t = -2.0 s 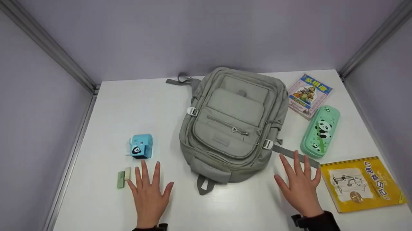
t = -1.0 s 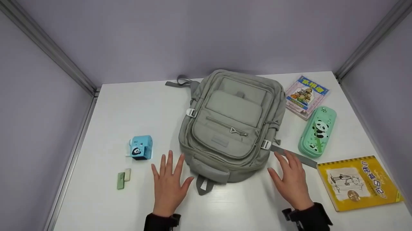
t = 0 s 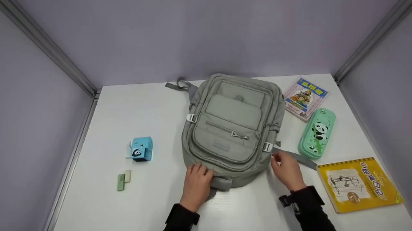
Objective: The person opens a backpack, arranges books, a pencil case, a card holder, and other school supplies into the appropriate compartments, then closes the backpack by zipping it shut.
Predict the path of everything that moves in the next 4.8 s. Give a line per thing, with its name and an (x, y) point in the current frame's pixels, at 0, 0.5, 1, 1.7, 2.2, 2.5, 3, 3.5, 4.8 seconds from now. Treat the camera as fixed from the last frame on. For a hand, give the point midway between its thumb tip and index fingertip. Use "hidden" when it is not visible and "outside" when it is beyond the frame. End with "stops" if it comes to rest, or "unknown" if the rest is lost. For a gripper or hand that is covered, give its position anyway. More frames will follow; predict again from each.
left hand: (210, 173) (219, 181) (225, 179) (226, 175) (225, 176) (225, 175) (225, 176) (226, 176) (238, 183)
right hand: (273, 156) (278, 141) (277, 134) (278, 136) (282, 155) (277, 166) (257, 179) (255, 178) (245, 182)

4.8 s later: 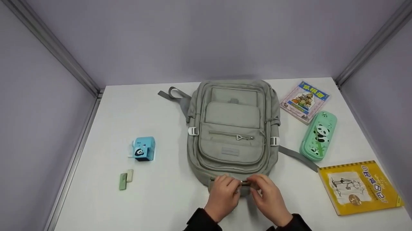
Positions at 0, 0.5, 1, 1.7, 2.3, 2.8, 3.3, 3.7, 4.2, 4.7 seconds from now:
left hand: (240, 184) (237, 190) (220, 189) (192, 177) (196, 182) (187, 155) (184, 131) (185, 130) (203, 162) (227, 186)
right hand: (248, 183) (244, 184) (243, 187) (249, 185) (222, 187) (225, 190) (224, 192) (225, 191) (249, 184) (254, 187)

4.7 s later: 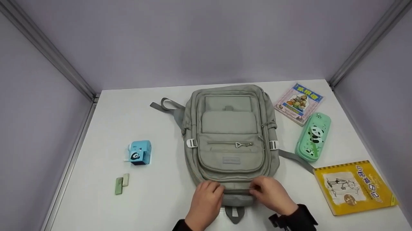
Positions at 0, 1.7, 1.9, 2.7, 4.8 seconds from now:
left hand: (223, 188) (217, 147) (217, 148) (218, 149) (217, 127)

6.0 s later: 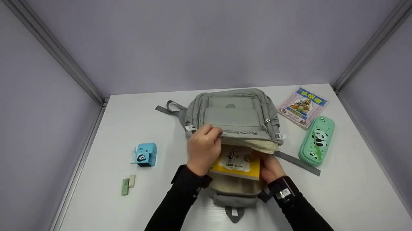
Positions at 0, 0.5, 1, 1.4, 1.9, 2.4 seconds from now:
yellow book: (237, 157) (236, 163) (234, 160) (235, 156) (232, 145) (230, 148)
right hand: (253, 146) (251, 158) (252, 157) (254, 153) (245, 135) (251, 146)

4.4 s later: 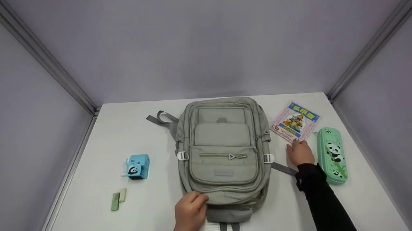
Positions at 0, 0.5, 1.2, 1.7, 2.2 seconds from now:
pink illustrated book: (295, 123) (295, 129) (295, 129) (296, 129) (297, 108)
right hand: (290, 145) (299, 146) (302, 145) (303, 141) (308, 123)

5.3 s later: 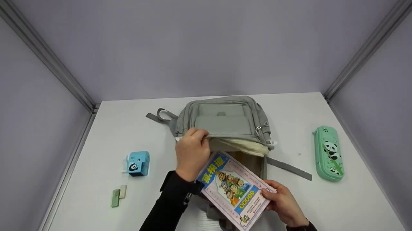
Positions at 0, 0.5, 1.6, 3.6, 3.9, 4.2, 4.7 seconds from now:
pink illustrated book: (234, 190) (238, 175) (238, 182) (224, 156) hidden hidden hidden
left hand: (208, 134) (208, 134) (206, 135) (206, 139) (205, 142) (206, 149) (207, 181)
right hand: (258, 183) (265, 174) (264, 181) (237, 143) unknown

